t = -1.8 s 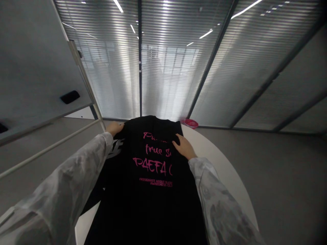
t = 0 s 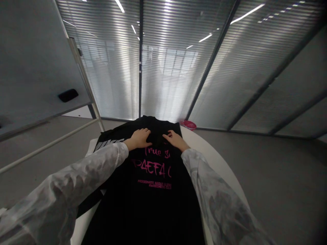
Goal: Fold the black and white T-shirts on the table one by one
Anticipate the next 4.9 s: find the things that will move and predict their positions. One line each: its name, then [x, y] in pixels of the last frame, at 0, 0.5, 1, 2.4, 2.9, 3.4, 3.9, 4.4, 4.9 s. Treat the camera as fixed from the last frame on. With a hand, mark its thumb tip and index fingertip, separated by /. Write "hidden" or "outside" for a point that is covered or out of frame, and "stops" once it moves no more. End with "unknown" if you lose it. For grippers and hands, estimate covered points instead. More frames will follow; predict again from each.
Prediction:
black T-shirt with pink lettering: [152, 176] [151, 176] [154, 178] [159, 178] [158, 177] [160, 178] [160, 182] stops
left hand: [151, 144]/[151, 135] [140, 144]/[139, 140] [146, 157]/[142, 155] [152, 169]/[147, 168] [156, 158]/[149, 161] [156, 161]/[150, 145] [142, 215]/[156, 205] [148, 228]/[155, 213] outside/[156, 222]
right hand: [164, 135]/[167, 132] [170, 128]/[170, 127] unknown

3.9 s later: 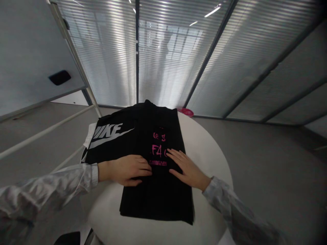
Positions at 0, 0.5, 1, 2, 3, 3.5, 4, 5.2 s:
left hand: [141, 183]/[153, 176] [146, 192]/[153, 182] [133, 221]/[153, 188] [158, 192]/[158, 178] [133, 210]/[144, 193] [137, 187]/[142, 184] [143, 170]/[146, 160] [140, 160]/[141, 165]
right hand: [170, 170]/[165, 154] [170, 198]/[161, 188] [174, 212]/[166, 179] [187, 177]/[182, 175] [187, 211]/[173, 198] [187, 202]/[176, 193] [180, 180]/[179, 170] [195, 173]/[198, 158]

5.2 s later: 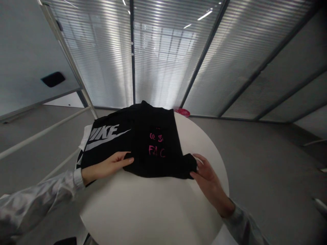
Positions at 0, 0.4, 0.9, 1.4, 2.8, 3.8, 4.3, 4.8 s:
black T-shirt with pink lettering: [157, 153] [155, 158] [154, 160] [153, 159] [154, 160] [153, 161] stops
left hand: [135, 159]/[137, 165] [129, 211]/[129, 206] [136, 183]/[143, 185] [136, 185]/[142, 187] [153, 207]/[165, 189] [138, 141]/[139, 139] [137, 140]/[138, 139] [137, 139]/[133, 135]
right hand: [190, 171]/[193, 156] [191, 205]/[185, 202] [174, 189]/[169, 191] [165, 199]/[152, 180] [189, 187]/[191, 190] [147, 162]/[142, 158] [145, 164]/[143, 164] [147, 166]/[144, 168]

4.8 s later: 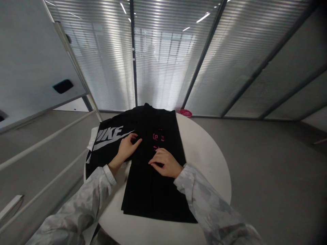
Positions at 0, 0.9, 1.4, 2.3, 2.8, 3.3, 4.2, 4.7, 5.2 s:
black T-shirt with pink lettering: [157, 160] [156, 159] [156, 160] [157, 161] [162, 164] [162, 158] [164, 131] [166, 136] [163, 139]
left hand: [141, 139]/[137, 136] [148, 151]/[146, 140] [147, 155]/[148, 144] unknown
right hand: [151, 164]/[149, 165] [145, 213]/[140, 196] [146, 220]/[140, 212] [194, 203]/[184, 195] [184, 182]/[183, 174] [185, 167]/[183, 159] [180, 119]/[181, 117] [180, 140]/[183, 139] [190, 156]/[192, 153]

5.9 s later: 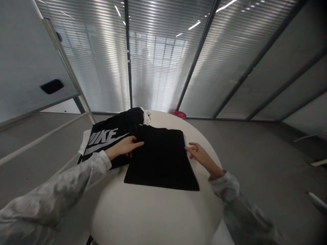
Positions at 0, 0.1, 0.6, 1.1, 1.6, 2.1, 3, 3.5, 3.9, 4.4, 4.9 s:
black T-shirt with pink lettering: [161, 159] [161, 159] [161, 155] [161, 154] [172, 146] [186, 139] [185, 140] [185, 138] [185, 136] stops
black Nike T-shirt: [108, 141] [108, 141] [108, 141] [108, 141] [108, 141] [108, 141] [108, 141] [108, 141] [108, 141] [112, 138] [115, 140]
left hand: [145, 144]/[139, 144] [147, 139]/[140, 139] [141, 130]/[138, 131] [148, 140]/[144, 132] [152, 125]/[148, 119] [175, 163]/[178, 151] [168, 157]/[170, 154] [168, 157]/[169, 155] [167, 156]/[170, 153] [160, 156]/[160, 149] [157, 151]/[156, 153]
right hand: [185, 148]/[187, 146] [183, 144]/[185, 144] [178, 137]/[182, 135] unknown

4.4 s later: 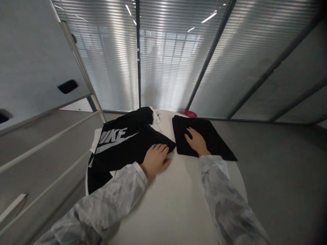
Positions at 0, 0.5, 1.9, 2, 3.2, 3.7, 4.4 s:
black Nike T-shirt: [122, 140] [124, 142] [136, 148] [139, 152] [150, 163] [151, 164] [154, 163]
left hand: [171, 159]/[171, 152] [167, 153]/[166, 155] [166, 164]/[169, 163] [169, 170]/[173, 169] [133, 135]/[127, 133] [132, 137]/[130, 138] [133, 123]/[127, 122]
right hand: [185, 135]/[186, 129] [184, 142]/[183, 137] [180, 147]/[181, 143] [177, 147]/[179, 141] [161, 146]/[162, 140] [175, 130]/[176, 130] [192, 131]/[196, 128]

